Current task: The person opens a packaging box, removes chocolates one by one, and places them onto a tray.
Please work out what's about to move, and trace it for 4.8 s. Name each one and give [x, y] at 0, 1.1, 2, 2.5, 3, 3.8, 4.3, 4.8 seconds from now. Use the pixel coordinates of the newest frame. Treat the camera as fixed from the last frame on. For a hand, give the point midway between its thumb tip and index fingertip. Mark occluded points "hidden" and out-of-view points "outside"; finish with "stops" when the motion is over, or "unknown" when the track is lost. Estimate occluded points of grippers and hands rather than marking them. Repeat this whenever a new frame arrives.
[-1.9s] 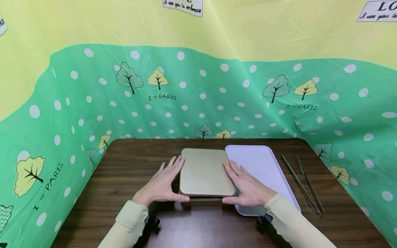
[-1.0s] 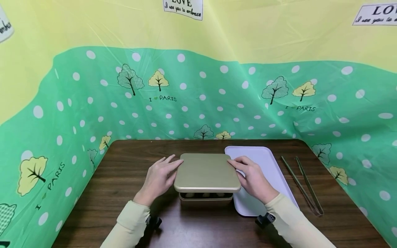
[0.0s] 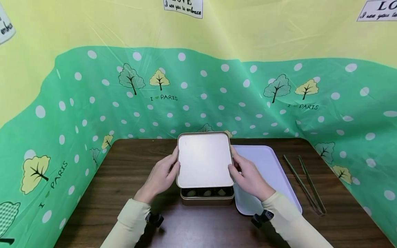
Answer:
gold square tin lid: [205, 160] [155, 168] [149, 177] stops
left hand: [185, 154] [138, 161] [133, 173] [136, 174] [136, 174] [188, 175] stops
right hand: [236, 154] [184, 166] [177, 186] [175, 187] [173, 176] [254, 157] [312, 183] [320, 196]

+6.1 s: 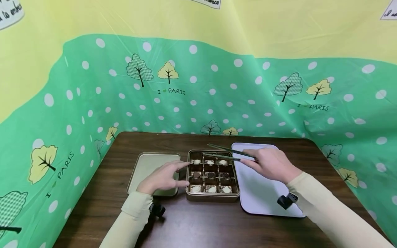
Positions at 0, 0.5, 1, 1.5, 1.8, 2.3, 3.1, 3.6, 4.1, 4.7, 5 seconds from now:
metal tongs: [236, 154] [220, 155] [213, 152] [210, 152] [210, 153] [213, 155] [213, 155] [213, 155] [213, 154] [220, 147] [236, 145]
white chocolate: [197, 162] [197, 162] [197, 162] [197, 162] [197, 162] [197, 162] [195, 161] [195, 161] [195, 160] [198, 153] [211, 147]
right hand: [250, 159] [230, 157] [227, 153] [221, 154] [222, 155] [224, 158] [227, 160] [225, 161] [223, 157] [236, 153] [250, 150]

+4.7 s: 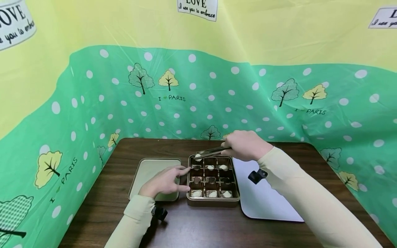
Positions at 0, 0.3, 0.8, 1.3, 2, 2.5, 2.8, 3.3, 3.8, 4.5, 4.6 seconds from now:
metal tongs: [218, 149] [233, 147] [262, 152] [265, 166] [268, 170] [265, 162] [250, 159] [231, 159] [227, 157] [223, 158] [223, 158]
white chocolate: [198, 156] [210, 151] [236, 152] [240, 166] [242, 171] stops
right hand: [234, 156] [248, 154] [274, 157] [278, 171] [281, 174] [277, 164] [262, 161] [244, 159] [239, 157] [236, 160] [237, 161]

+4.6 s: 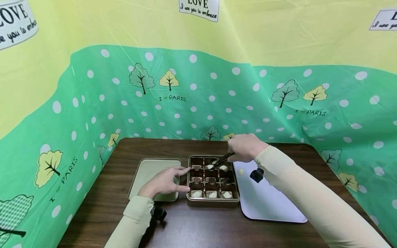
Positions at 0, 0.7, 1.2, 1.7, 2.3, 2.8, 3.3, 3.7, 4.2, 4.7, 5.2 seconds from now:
metal tongs: [223, 158] [225, 159] [227, 158] [230, 157] [244, 153] [267, 154] [278, 166] [279, 170] [281, 170] [263, 159] [245, 159]
white chocolate: [210, 167] [209, 166] [211, 165] [212, 163] [220, 157] [241, 155] [253, 166] [254, 170] stops
right hand: [237, 162] [238, 163] [239, 160] [241, 159] [256, 155] [280, 157] [293, 171] [293, 177] [295, 177] [275, 161] [258, 159]

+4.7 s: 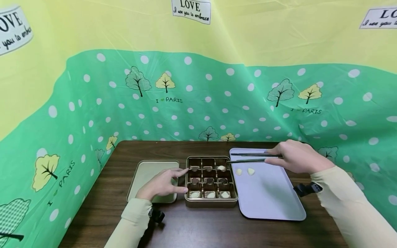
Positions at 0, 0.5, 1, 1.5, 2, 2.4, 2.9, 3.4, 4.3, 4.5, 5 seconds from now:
metal tongs: [259, 158] [241, 158] [236, 158] [232, 159] [233, 160] [233, 159] [236, 158] [239, 154] [264, 150] [272, 152] [285, 164]
white chocolate: [221, 168] [221, 168] [221, 168] [221, 168] [221, 168] [219, 167] [219, 165] [220, 161] [241, 154] [249, 156] [264, 167]
right hand: [271, 160] [254, 158] [250, 160] [248, 160] [248, 163] [249, 163] [248, 161] [251, 154] [279, 152] [288, 155] [301, 164]

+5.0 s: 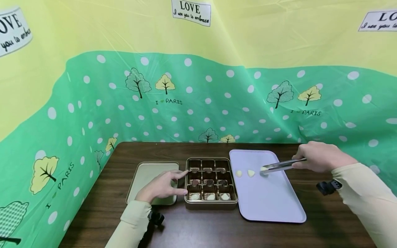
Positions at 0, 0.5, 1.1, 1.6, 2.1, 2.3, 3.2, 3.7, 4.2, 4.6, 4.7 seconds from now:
metal tongs: [285, 165] [286, 167] [285, 167] [273, 158] [243, 163] [231, 165] [210, 172] stops
right hand: [301, 166] [302, 169] [300, 169] [286, 160] [256, 163] [244, 165] [224, 170] [222, 174] [222, 176] [221, 174] [220, 173]

